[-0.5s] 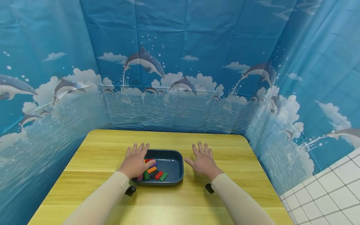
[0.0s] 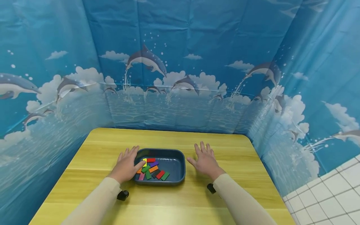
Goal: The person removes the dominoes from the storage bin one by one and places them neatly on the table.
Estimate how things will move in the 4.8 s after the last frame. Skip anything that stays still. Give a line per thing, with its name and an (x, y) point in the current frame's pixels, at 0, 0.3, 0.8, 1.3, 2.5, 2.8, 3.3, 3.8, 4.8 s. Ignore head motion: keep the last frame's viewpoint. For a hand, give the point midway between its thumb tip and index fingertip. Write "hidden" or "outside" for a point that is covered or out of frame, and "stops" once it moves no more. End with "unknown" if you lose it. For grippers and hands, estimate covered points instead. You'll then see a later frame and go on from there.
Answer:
red domino: (160, 175) (160, 175) (160, 175) (160, 175) (160, 175) (160, 175) (160, 175) (160, 171) (160, 165)
left hand: (148, 154) (144, 157) (141, 160) (141, 160) unknown

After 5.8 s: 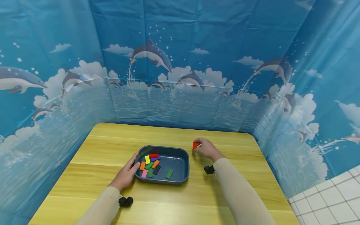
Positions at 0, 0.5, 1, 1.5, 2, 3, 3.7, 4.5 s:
red domino: (195, 146) (196, 156) stops
right hand: (199, 146) (201, 157) (200, 157) (200, 157) (201, 156) (201, 155) (188, 141) (173, 164)

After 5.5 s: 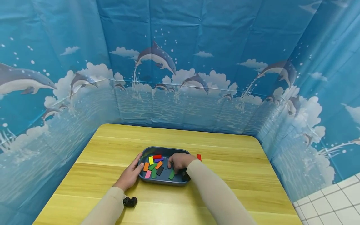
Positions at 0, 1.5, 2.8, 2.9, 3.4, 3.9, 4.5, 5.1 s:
green domino: (172, 174) (167, 161) (207, 154) (207, 156) (206, 158) stops
right hand: (178, 171) (173, 163) (212, 154) (212, 156) (211, 158) stops

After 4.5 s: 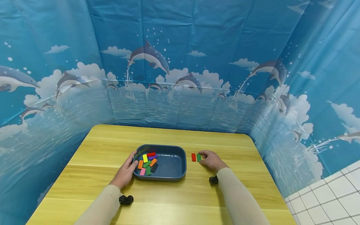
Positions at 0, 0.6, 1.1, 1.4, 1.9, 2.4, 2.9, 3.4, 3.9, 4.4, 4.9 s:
right hand: (204, 158) (204, 158) (204, 158) (204, 157) (204, 157) (207, 153) (190, 139) (165, 146) (162, 152) (162, 161) (163, 164)

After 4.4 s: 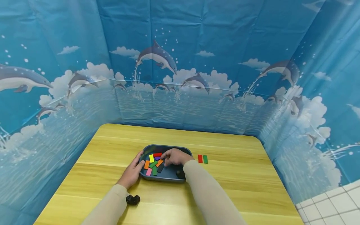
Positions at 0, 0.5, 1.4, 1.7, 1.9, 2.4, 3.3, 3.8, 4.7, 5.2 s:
black domino: (160, 168) (160, 168) (161, 169) (161, 167) (162, 165) (163, 163) (163, 164) (165, 160) (184, 145) (210, 149)
right hand: (168, 162) (169, 164) (166, 166) (166, 165) (165, 165) (167, 164) (169, 166) (170, 162) (189, 146) (215, 150)

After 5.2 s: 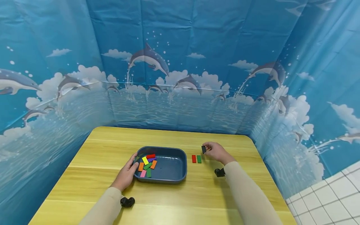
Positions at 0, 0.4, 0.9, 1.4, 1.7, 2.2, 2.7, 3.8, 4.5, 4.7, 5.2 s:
black domino: (204, 149) (207, 157) (205, 159) stops
right hand: (208, 150) (212, 158) (210, 159) (209, 160) (209, 160) (209, 160) (209, 153) (164, 152) (160, 156) (160, 159) (158, 165)

